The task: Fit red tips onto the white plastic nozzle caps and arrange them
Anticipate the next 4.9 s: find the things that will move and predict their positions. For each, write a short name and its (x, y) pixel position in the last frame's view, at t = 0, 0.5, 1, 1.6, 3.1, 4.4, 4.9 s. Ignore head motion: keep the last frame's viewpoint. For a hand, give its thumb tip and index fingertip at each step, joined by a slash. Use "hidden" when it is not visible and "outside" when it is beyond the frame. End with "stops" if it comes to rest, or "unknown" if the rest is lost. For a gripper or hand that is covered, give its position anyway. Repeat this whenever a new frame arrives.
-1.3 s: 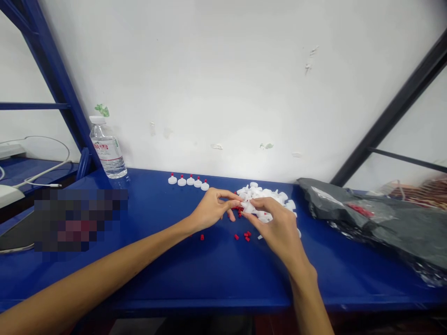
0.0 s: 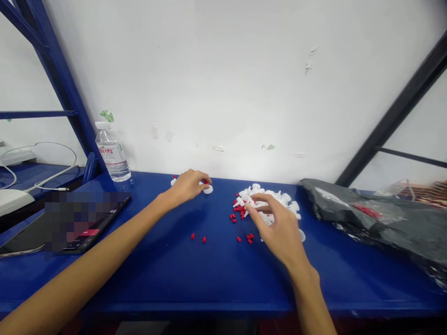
white nozzle cap: (208, 190) (172, 191) (170, 191) stops
small red tip: (208, 183) (173, 184) (170, 184) stops
small red tip: (193, 236) (193, 236) (193, 236) (193, 236) (193, 236) (222, 215) (223, 218)
left hand: (209, 186)/(210, 186) (173, 189)/(174, 187) (170, 191)/(173, 185) (169, 188)/(168, 188) (188, 242)/(198, 234) (226, 219)/(224, 219) (226, 221)/(224, 220)
right hand: (250, 206)/(249, 200) (252, 206)/(248, 203) (251, 208)/(246, 207) (249, 209)/(246, 209) (252, 217)/(246, 205) (241, 219)/(241, 208) (244, 219)/(244, 209)

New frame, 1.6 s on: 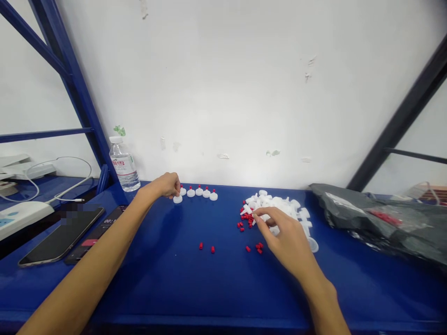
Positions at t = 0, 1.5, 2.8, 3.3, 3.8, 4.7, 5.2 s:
small red tip: (201, 246) (201, 246) (230, 224) (230, 226) (230, 225) (237, 225) (240, 223)
left hand: (176, 196)/(176, 197) (197, 252)/(207, 243) (234, 228)/(232, 227) (234, 229)/(232, 229) (233, 228)/(233, 228) (240, 226)/(240, 225) (242, 223)/(243, 225)
right hand: (257, 217)/(254, 217) (260, 225)/(254, 213) (250, 227)/(249, 216) (253, 227)/(252, 216) (251, 225)/(253, 216) (245, 233)/(245, 223) (245, 235)/(248, 226)

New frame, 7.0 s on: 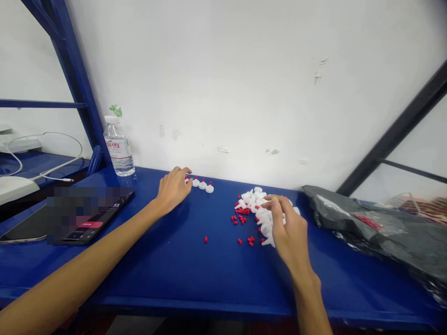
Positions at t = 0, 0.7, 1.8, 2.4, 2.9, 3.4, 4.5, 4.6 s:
white nozzle cap: hidden (265, 229) (235, 210) (237, 209) (236, 211) (233, 207) (195, 190) (194, 189)
small red tip: (206, 239) hidden (228, 203) (230, 207) (229, 209) (228, 203) (196, 183) (195, 182)
left hand: (190, 179)/(191, 173) (212, 244)/(213, 239) (229, 205)/(231, 203) (234, 207)/(233, 207) (235, 211)/(234, 209) (231, 202)/(229, 200) (195, 184)/(199, 184) (194, 184)/(198, 182)
right hand: (274, 202)/(263, 200) (261, 226)/(267, 226) (236, 214)/(238, 206) (239, 214)/(239, 205) (239, 217)/(238, 206) (235, 214)/(236, 199) (252, 206)/(245, 205) (255, 206)/(248, 204)

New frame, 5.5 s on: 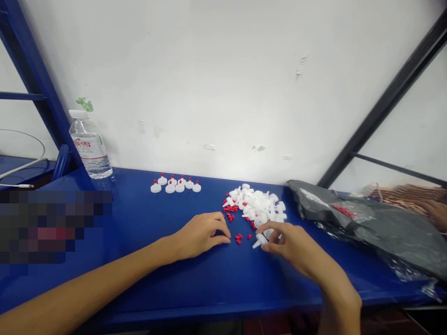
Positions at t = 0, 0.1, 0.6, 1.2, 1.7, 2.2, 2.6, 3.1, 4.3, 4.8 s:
white nozzle cap: (263, 238) (262, 237) (239, 217) (231, 216) (228, 213) (191, 195) (190, 197) (189, 191) stops
white nozzle cap: hidden hidden hidden hidden hidden hidden hidden hidden (269, 231) (270, 222)
small red tip: (231, 232) (231, 231) (227, 215) (223, 214) (221, 211) (190, 189) (190, 191) (190, 185) stops
left hand: (231, 240)/(232, 241) (231, 233)/(231, 235) (227, 217)/(230, 216) (226, 214)/(227, 216) (224, 212)/(223, 214) (188, 191)/(190, 196) (189, 191)/(194, 191) (189, 185)/(192, 186) (225, 224)/(226, 226) (222, 217)/(226, 220)
right hand: (266, 246)/(256, 235) (264, 243)/(258, 235) (237, 221)/(244, 221) (229, 222)/(234, 217) (224, 218)/(229, 213) (234, 205)/(231, 200) (234, 206)/(230, 199) (235, 207)/(229, 202) (271, 231)/(271, 225) (268, 220)/(269, 218)

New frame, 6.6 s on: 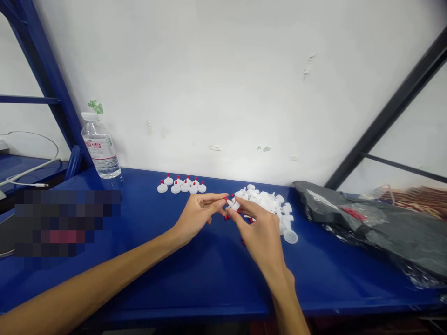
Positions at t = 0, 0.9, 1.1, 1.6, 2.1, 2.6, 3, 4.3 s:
white nozzle cap: (234, 205) (209, 202) (208, 197) (204, 191) stops
small red tip: (228, 198) (208, 195) (207, 190) (204, 185) stops
left hand: (229, 200)/(229, 196) (208, 198)/(212, 196) (207, 193)/(210, 189) (202, 189)/(205, 184) (203, 187)/(206, 179) (203, 176)/(203, 177) (204, 181)/(203, 181) (170, 178)/(172, 164)
right hand: (232, 209)/(231, 198) (243, 203)/(236, 197) (252, 202)/(241, 199) (253, 204)/(242, 201) (252, 204)/(241, 202) (253, 204)/(242, 203) (251, 205)/(241, 205) (260, 202)/(252, 199)

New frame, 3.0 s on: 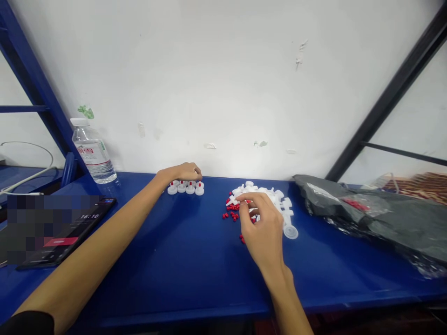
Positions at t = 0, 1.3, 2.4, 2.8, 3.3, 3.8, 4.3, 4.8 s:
white nozzle cap: hidden hidden (265, 217) (256, 213) (236, 217) (232, 215) (228, 215) (228, 212)
left hand: (201, 181)/(200, 181) (165, 180)/(168, 166) (221, 217)/(219, 218) (234, 206)/(233, 203) (230, 217)/(230, 217) (226, 218)/(227, 218) (223, 215)/(221, 210) (221, 213)/(220, 213)
right hand: (247, 203)/(236, 203) (255, 200)/(247, 197) (272, 215)/(270, 217) (259, 209)/(258, 215) (239, 211)/(237, 218) (232, 210)/(234, 214) (226, 212)/(228, 209) (226, 216)/(227, 203)

